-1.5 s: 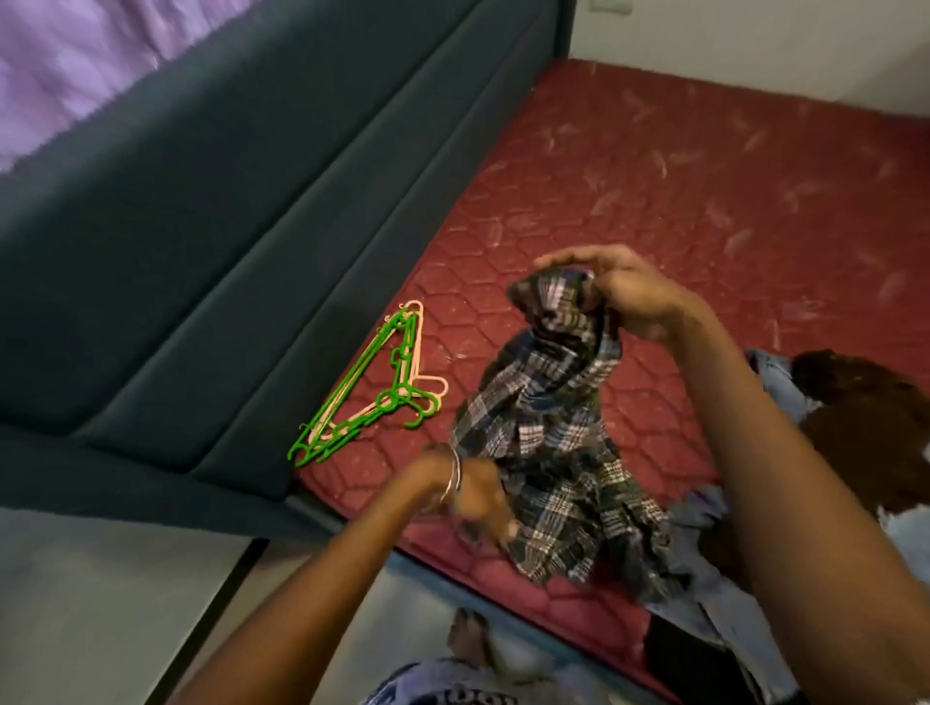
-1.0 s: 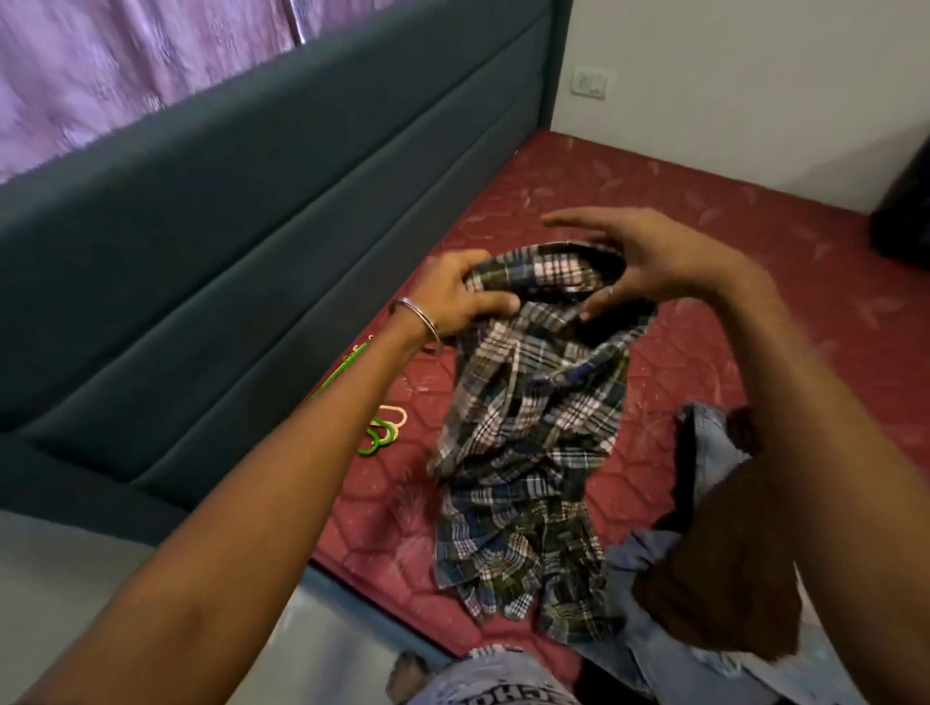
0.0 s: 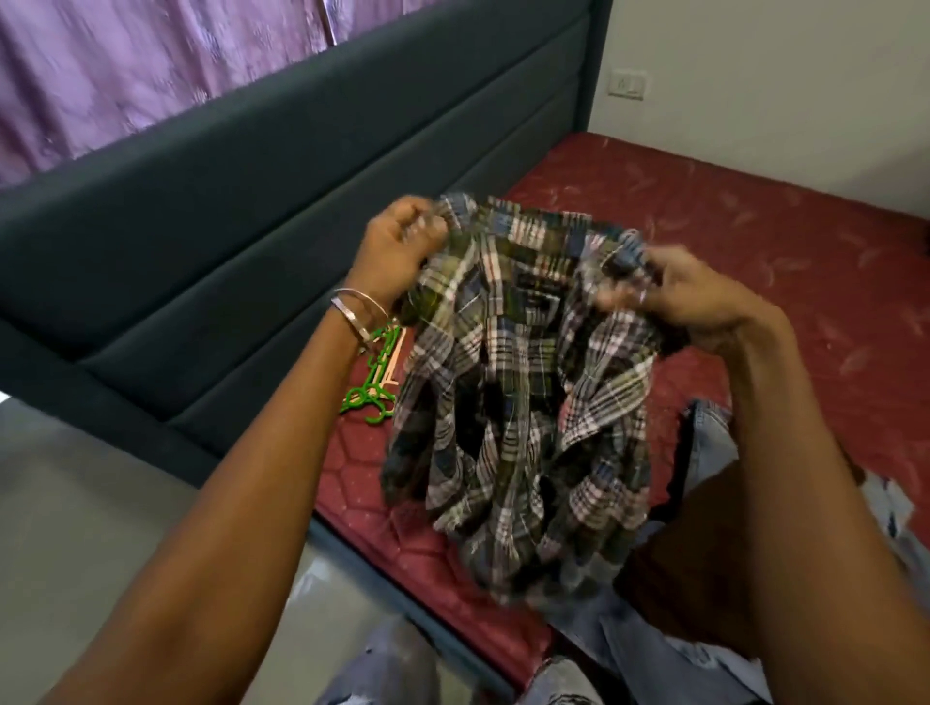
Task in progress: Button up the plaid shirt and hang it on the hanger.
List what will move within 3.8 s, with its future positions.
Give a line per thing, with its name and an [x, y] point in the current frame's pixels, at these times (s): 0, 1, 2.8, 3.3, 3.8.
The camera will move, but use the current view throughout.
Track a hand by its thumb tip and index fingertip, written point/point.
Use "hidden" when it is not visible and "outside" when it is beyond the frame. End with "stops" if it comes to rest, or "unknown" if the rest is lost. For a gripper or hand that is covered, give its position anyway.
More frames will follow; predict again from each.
green and blue plaid shirt: [520, 385] [511, 353] [534, 371] [537, 419] [526, 436]
left hand: [447, 231]/[446, 232] [433, 407]/[420, 424] unknown
right hand: [594, 296]/[596, 295] [503, 419]/[535, 424] [543, 488]/[559, 492] [582, 485]/[581, 476] [538, 636]/[538, 631]

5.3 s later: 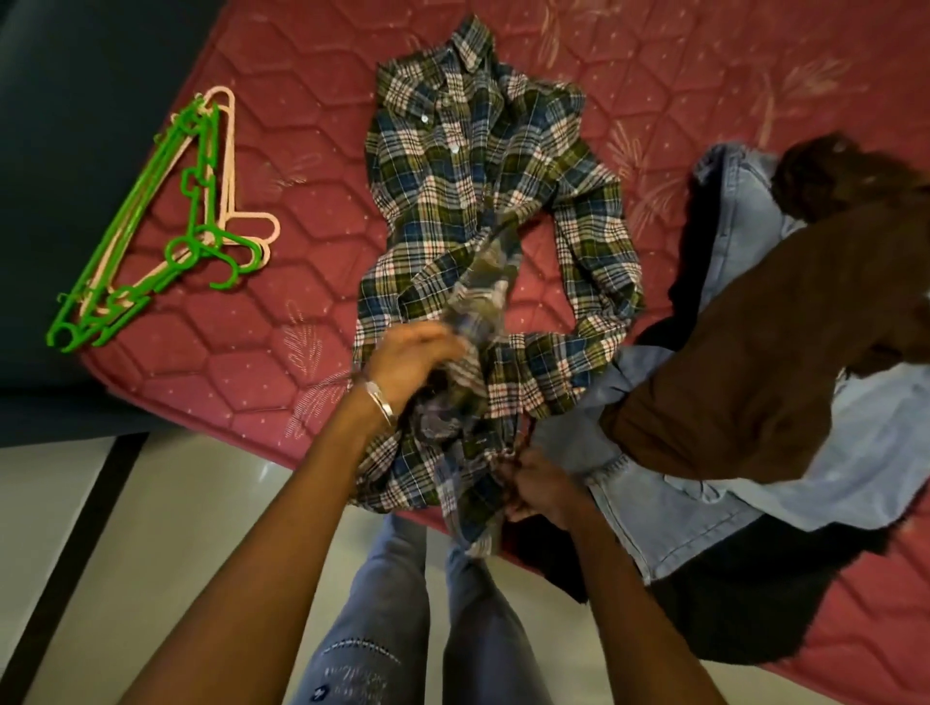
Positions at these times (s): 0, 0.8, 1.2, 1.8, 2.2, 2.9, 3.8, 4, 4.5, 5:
green and blue plaid shirt: [472, 276] [480, 271] [499, 285] [480, 283] [467, 281] [485, 285] [464, 292] [471, 291] [473, 294] [468, 304]
left hand: [468, 343]/[468, 347] [475, 456]/[445, 393] [497, 476]/[480, 421] [395, 365]/[411, 381] [469, 356]/[506, 394] [436, 475]/[432, 460] [340, 430]/[333, 437] [371, 411]/[378, 417] [454, 532]/[470, 484] [455, 441]/[449, 435]
right hand: [504, 466]/[497, 477] [603, 383]/[590, 366] [714, 397]/[734, 373] [549, 401]/[541, 385] [534, 390]/[509, 394] [585, 453]/[578, 431] [591, 445]/[626, 401] [478, 414]/[502, 400] [586, 420]/[597, 394] [572, 421]/[567, 411]

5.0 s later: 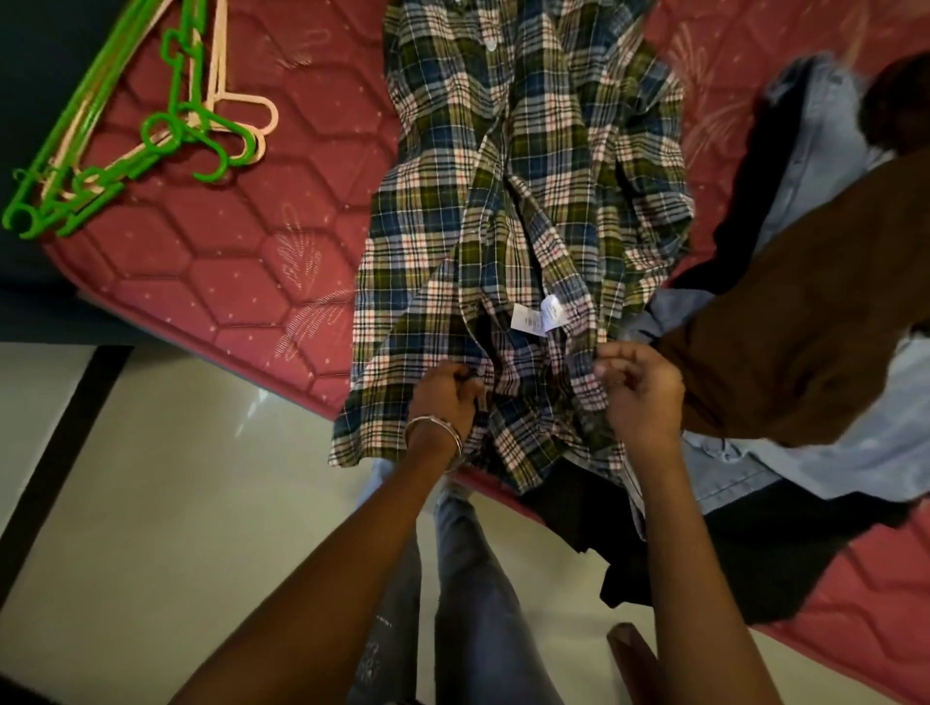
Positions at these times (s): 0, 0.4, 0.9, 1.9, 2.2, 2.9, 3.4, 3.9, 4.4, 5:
green and blue plaid shirt: [501, 225] [513, 226] [514, 223] [523, 227] [525, 232] [517, 228] [518, 230] [524, 221] [530, 227] [534, 246]
left hand: [473, 379]/[465, 374] [483, 367]/[482, 361] [490, 366]/[487, 362] [501, 346]/[503, 339] [486, 344]/[490, 341] [517, 336]/[518, 332] [514, 338]/[517, 345] [499, 350]/[497, 332] [505, 344]/[500, 300] [417, 364]/[418, 361]
right hand: [607, 366]/[602, 354] [650, 363]/[658, 358] [580, 359]/[575, 346] [552, 363]/[538, 333] [570, 355]/[564, 368] [534, 348]/[538, 337] [524, 340]/[526, 348] [515, 352]/[514, 355] [525, 348]/[533, 347] [598, 413]/[594, 395]

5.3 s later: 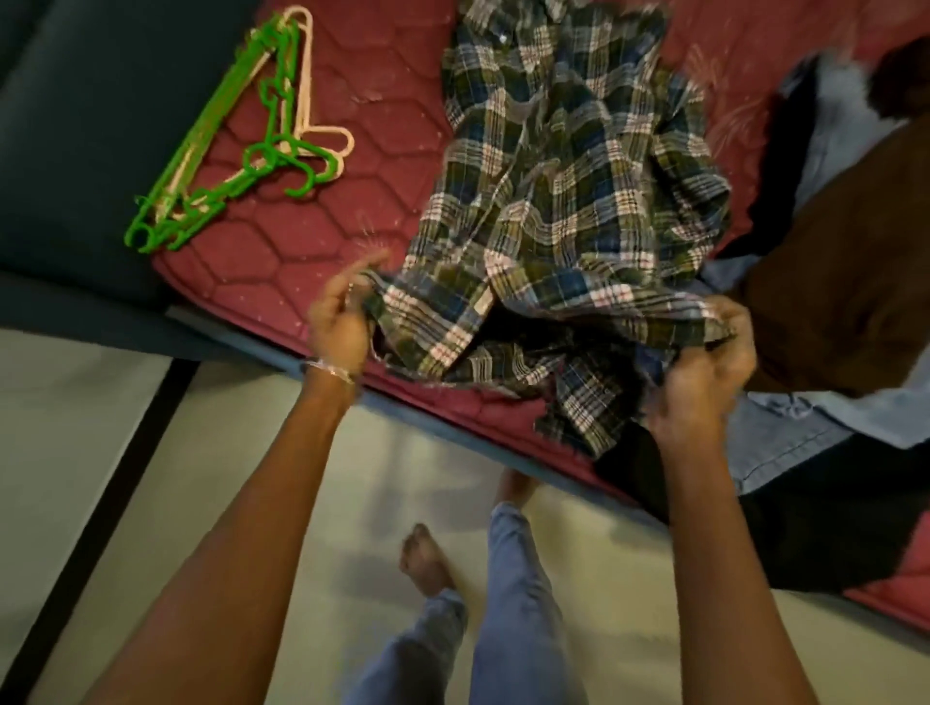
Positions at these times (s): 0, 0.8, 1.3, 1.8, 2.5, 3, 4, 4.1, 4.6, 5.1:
green and blue plaid shirt: [559, 204] [516, 250] [514, 239] [499, 253] [507, 253] [503, 255] [520, 235] [527, 231] [511, 232] [510, 225]
left hand: [376, 284]/[389, 265] [417, 358]/[431, 348] [437, 344]/[434, 348] [429, 343]/[426, 351] [455, 345]/[452, 349] [443, 343]/[446, 356] [445, 294]/[447, 289] stops
right hand: [679, 340]/[684, 304] [436, 357]/[463, 343] [458, 345]/[480, 342] [468, 344]/[478, 340] [469, 352]/[463, 349] [458, 352]/[453, 349] [458, 311]/[491, 300] [480, 298]/[501, 295] [465, 292]/[470, 286] [468, 287]/[460, 285]

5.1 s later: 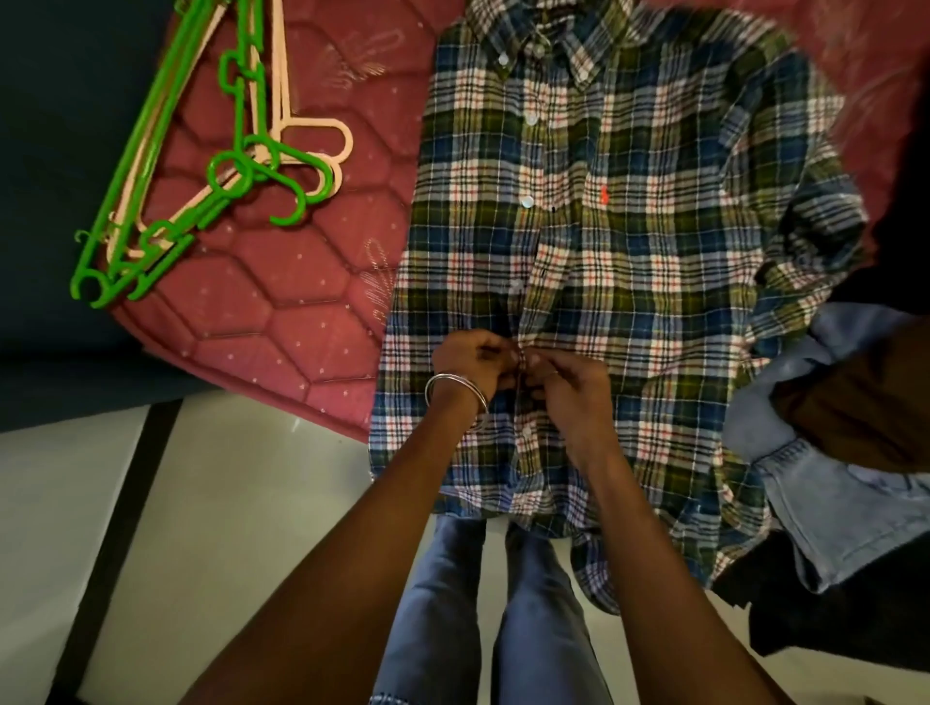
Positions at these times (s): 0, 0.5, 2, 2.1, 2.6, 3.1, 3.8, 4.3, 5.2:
green and blue plaid shirt: [589, 283] [596, 282] [600, 274] [600, 274] [592, 267] [590, 265] [591, 259] [605, 283] [600, 272]
left hand: [511, 359]/[513, 357] [506, 336]/[506, 319] [507, 291]/[518, 280] [523, 290]/[519, 282] [527, 272]/[520, 272] [545, 257]/[531, 285] [522, 266]/[513, 281] [535, 216]/[529, 218] [541, 195]/[537, 201]
right hand: [534, 359]/[523, 353] [517, 354]/[525, 356] [543, 291]/[572, 271] [558, 292]/[573, 283] [546, 283]/[544, 270] [537, 280]/[537, 278] [542, 262]/[534, 264] [532, 240]/[571, 225] [560, 202]/[552, 204]

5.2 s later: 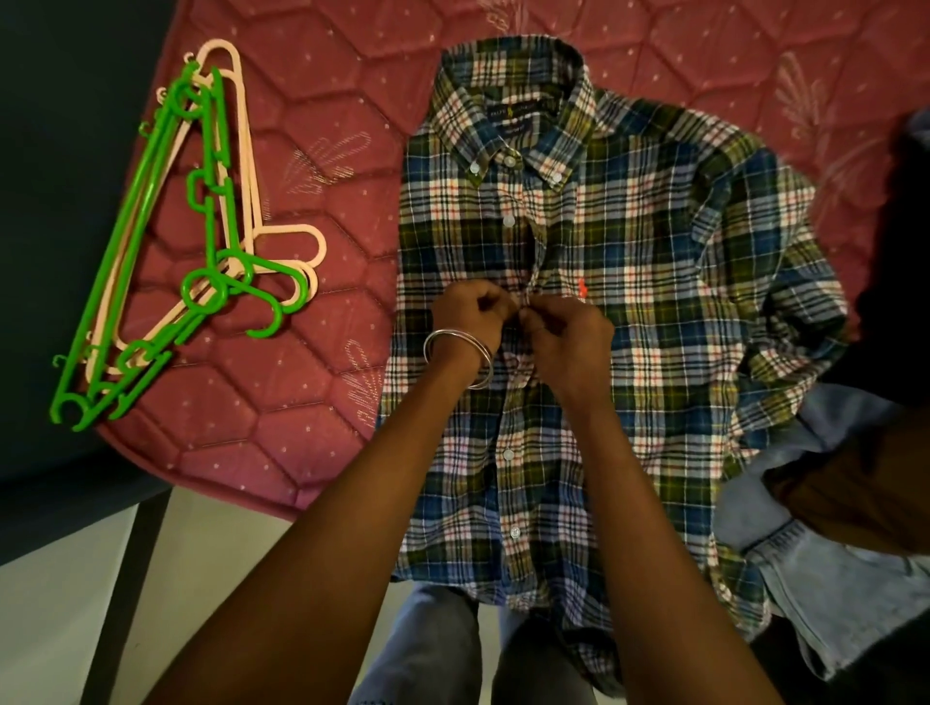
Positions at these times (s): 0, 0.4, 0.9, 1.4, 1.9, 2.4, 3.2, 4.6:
green and blue plaid shirt: [581, 346] [584, 348] [583, 361] [574, 354] [566, 340] [568, 360] stops
pale pink plastic hanger: [254, 204] [254, 204] [254, 204] [254, 204] [254, 204] [254, 204] [200, 206] [690, 166]
left hand: [510, 298]/[507, 301] [517, 287]/[502, 316] [509, 303]/[483, 312] [453, 215]/[499, 137] [453, 159]/[471, 116] [311, 333]/[317, 343] [220, 339]/[160, 274] [503, 254]/[499, 230]
right hand: [530, 310]/[522, 309] [522, 309]/[522, 308] [524, 314]/[521, 329] [496, 278]/[543, 246] [545, 248]/[551, 250] [469, 299]/[473, 329] [307, 254]/[277, 255] outside/[892, 101]

